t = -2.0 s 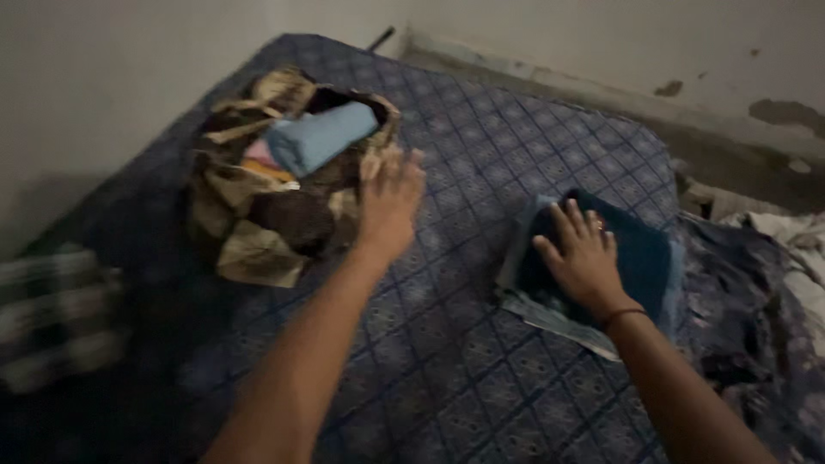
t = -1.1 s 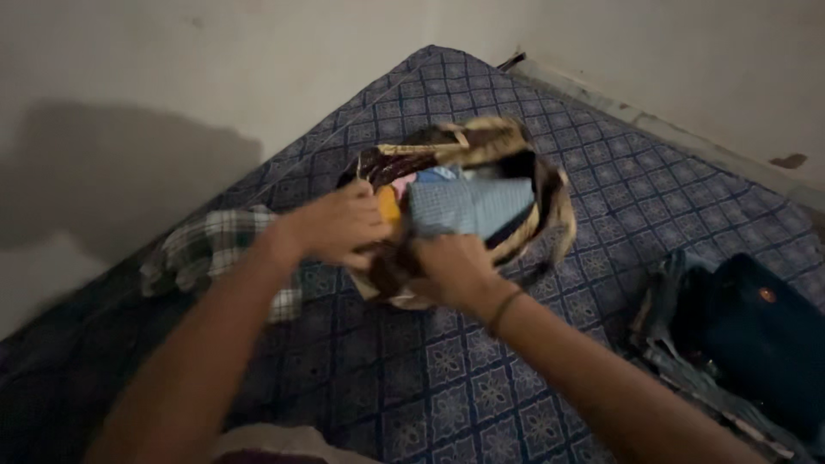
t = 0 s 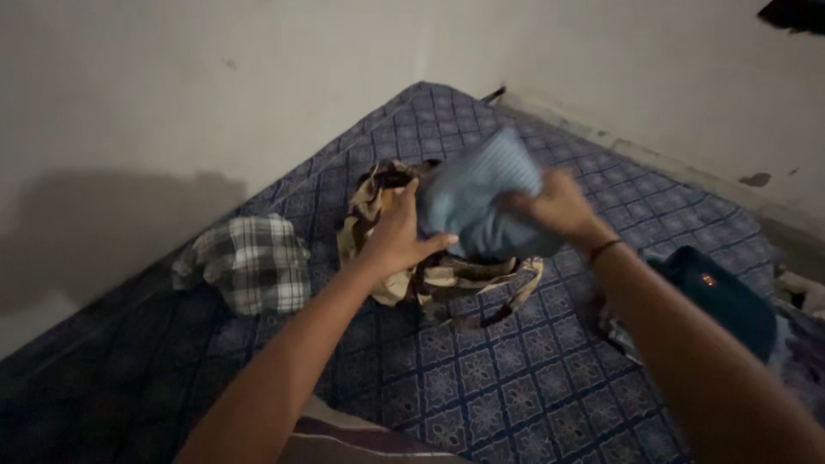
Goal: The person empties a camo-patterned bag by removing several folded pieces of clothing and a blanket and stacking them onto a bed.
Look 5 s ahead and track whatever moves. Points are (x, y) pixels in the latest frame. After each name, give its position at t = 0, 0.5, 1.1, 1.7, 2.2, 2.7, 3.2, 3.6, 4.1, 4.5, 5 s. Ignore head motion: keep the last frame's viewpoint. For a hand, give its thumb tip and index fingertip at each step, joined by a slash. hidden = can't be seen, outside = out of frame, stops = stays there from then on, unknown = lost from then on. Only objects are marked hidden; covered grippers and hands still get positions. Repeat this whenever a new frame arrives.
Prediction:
grey-blue checked garment: (487, 200) (595, 232) (780, 276) (731, 297) (727, 345) stops
yellow floral blanket: (416, 210) (416, 210) (416, 210) (416, 210) (416, 210) (422, 229) (424, 237) (521, 147) (758, 248) outside (766, 277)
left hand: (457, 240)/(414, 177) (585, 224)/(536, 176) (765, 254)/(704, 249) (728, 316)/(739, 284) (664, 299)/(670, 263) (418, 297)/(427, 273) (422, 293)/(416, 273) (498, 226)/(423, 174) (706, 232)/(678, 236) outside/(809, 211) (746, 276)/(748, 246)
right hand: (508, 203)/(510, 195) (629, 200)/(623, 213) outside/(824, 262) (729, 304)/(746, 282) (718, 283)/(741, 261) (438, 229)/(461, 221) (433, 252)/(456, 246) (529, 175)/(556, 147) (813, 237)/(822, 235) outside (795, 287)/outside

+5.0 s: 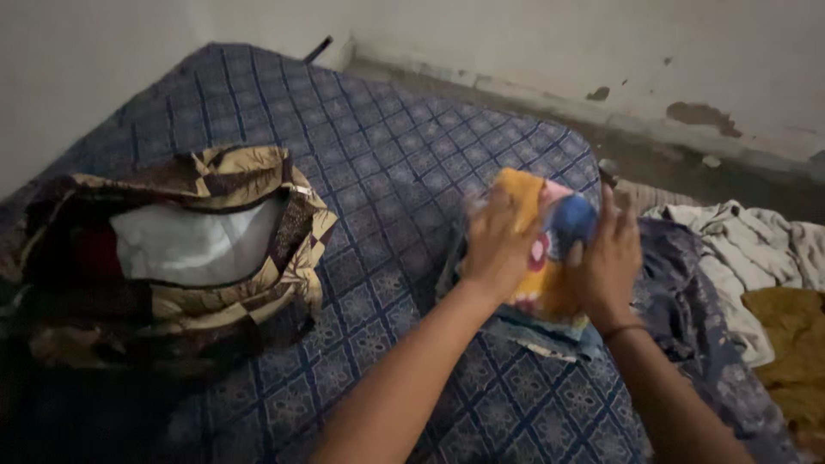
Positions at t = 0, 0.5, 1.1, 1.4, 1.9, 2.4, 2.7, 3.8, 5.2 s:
brown and tan patterned bag: (170, 255) (170, 255) (170, 255) (189, 267) (177, 271) (135, 288) stops
white folded garment: (193, 244) (193, 244) (193, 244) (193, 244) (193, 244) (216, 279) (236, 272) (213, 284) (188, 248)
left hand: (528, 243)/(525, 209) (532, 251)/(534, 208) (376, 263)/(368, 215) (176, 309)/(160, 279) (107, 383)/(127, 371) (111, 348)/(131, 291) (223, 281)/(201, 280) (186, 298)/(184, 295) (94, 272)/(161, 265)
right hand: (574, 244)/(607, 201) (535, 241)/(546, 210) (501, 226)/(513, 188) (266, 249)/(269, 230) (203, 373)/(246, 343) (281, 304)/(299, 288) (246, 312)/(286, 262) (197, 351)/(211, 260) (215, 268)/(205, 232)

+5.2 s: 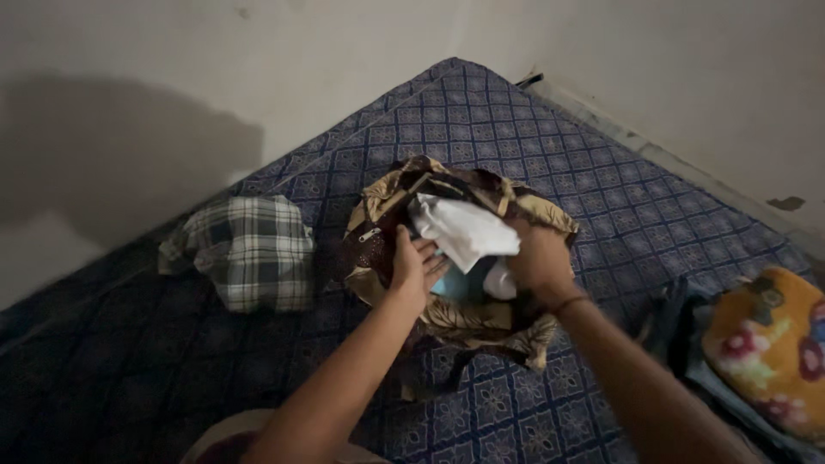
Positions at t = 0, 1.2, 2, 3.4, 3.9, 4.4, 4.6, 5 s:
white folded garment: (464, 232) (583, 429) (574, 427) (591, 411) stops
light turquoise garment: (458, 281) (458, 281) (458, 281) (455, 249) (452, 260) (454, 267) (459, 260) (481, 232)
left hand: (403, 228)/(431, 236) (512, 401)/(485, 375) (505, 385)/(490, 360) (454, 285)/(426, 254) (456, 278)/(443, 269) (444, 287)/(409, 275) (443, 265)/(440, 273) (447, 222)/(443, 219)
right hand: (506, 259)/(503, 228) outside/(597, 460) (590, 429)/(610, 392) (443, 303)/(466, 257) (483, 291)/(484, 276) (492, 280)/(480, 280) (499, 270)/(490, 269) (513, 242)/(508, 238)

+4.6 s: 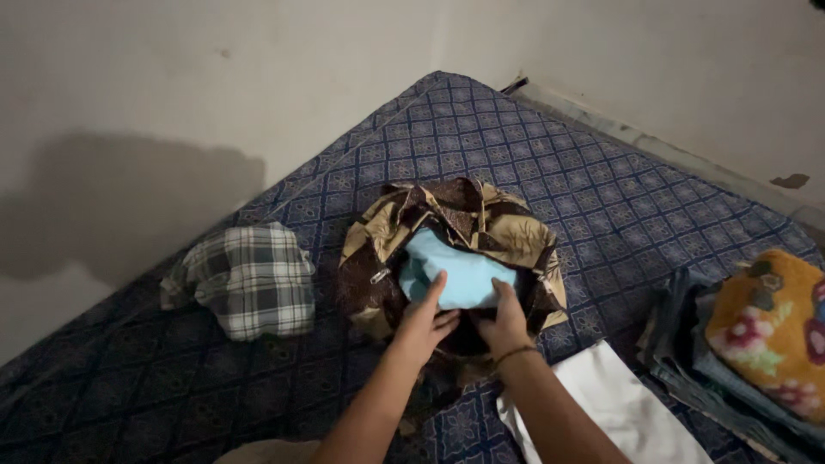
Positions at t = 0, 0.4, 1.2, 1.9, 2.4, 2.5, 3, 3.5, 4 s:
light turquoise garment: (455, 273) (470, 244) (655, 240) (629, 440) (615, 434) (620, 438) (628, 435) (625, 422) (619, 426)
left hand: (439, 280)/(438, 288) (435, 239)/(433, 234) (599, 257)/(592, 229) (575, 430)/(516, 375) (558, 386)/(531, 327) (563, 400)/(529, 330) (595, 378)/(585, 340) (638, 438)/(635, 386) (620, 452)/(614, 398)
right hand: (497, 279)/(488, 278) (505, 251)/(499, 247) (794, 296)/(762, 280) outside outside/(731, 450) outside/(752, 438) (696, 434)/(699, 411) (652, 429)/(672, 392) (633, 432)/(649, 395)

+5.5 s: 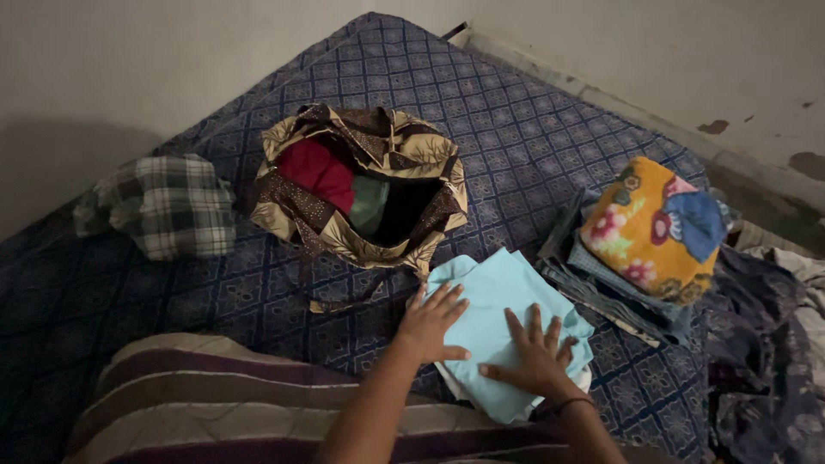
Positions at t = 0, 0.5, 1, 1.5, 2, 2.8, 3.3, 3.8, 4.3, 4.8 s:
light turquoise garment: (505, 333) (504, 309) stops
red garment: (316, 171) (316, 171) (316, 171) (316, 171) (326, 178) (315, 170) (313, 185) (360, 157) (456, 15) (331, 215)
green garment with white band: (367, 204) (367, 204) (367, 204) (385, 186) (381, 185) (357, 180) (374, 177) (379, 171) (514, 84) (677, 163)
left hand: (468, 357)/(464, 298) (391, 239)/(374, 208) (353, 264)/(347, 254) (335, 224)/(328, 186) (343, 199)/(321, 174) (297, 161)/(308, 168) (294, 154)/(312, 196) (363, 163)/(327, 150) (446, 33)/(433, 70) (424, 251)/(380, 167)
right hand: (478, 375)/(509, 312) (496, 366)/(506, 309) (383, 232)/(383, 215) (376, 199)/(384, 201) (369, 190)/(371, 199) (320, 183)/(344, 195) (339, 178)/(351, 178) (358, 173)/(357, 167) (565, 71)/(546, 52) (771, 113)/(739, 102)

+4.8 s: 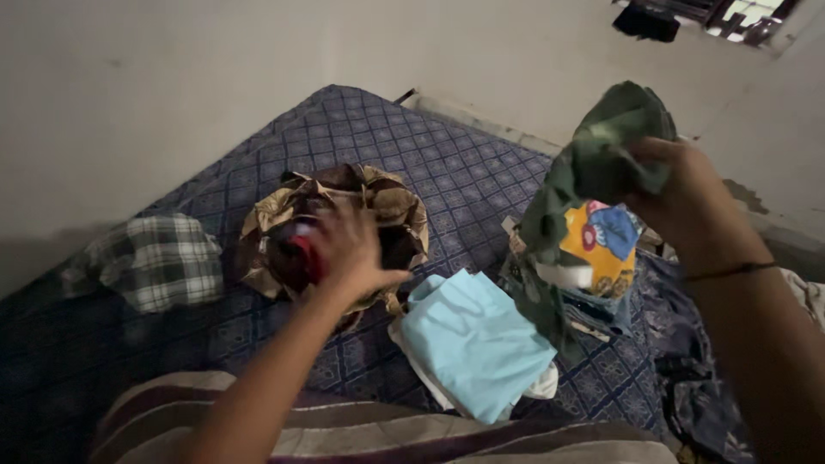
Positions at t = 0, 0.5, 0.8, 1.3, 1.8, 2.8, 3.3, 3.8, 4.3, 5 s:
green garment with white band: (586, 187) (578, 192) (539, 271) (468, 323) (486, 308) (492, 259) (481, 294) (486, 321) (490, 311) (503, 265)
left hand: (409, 276)/(365, 211) (513, 260)/(501, 255) (494, 307)/(493, 307) (445, 375)/(436, 367) (458, 308)/(474, 322) (468, 266)/(480, 256) (455, 293)/(472, 282) (454, 321)/(461, 295) (472, 342)/(485, 311) (468, 256)/(462, 248)
right hand: (635, 148)/(618, 142) (623, 164)/(611, 150) (538, 198)/(532, 185) (502, 352)/(489, 328) (501, 360)/(483, 315) (514, 271)/(509, 257) (503, 311)/(506, 296) (514, 342)/(505, 331) (495, 351)/(493, 311) (541, 268)/(536, 248)

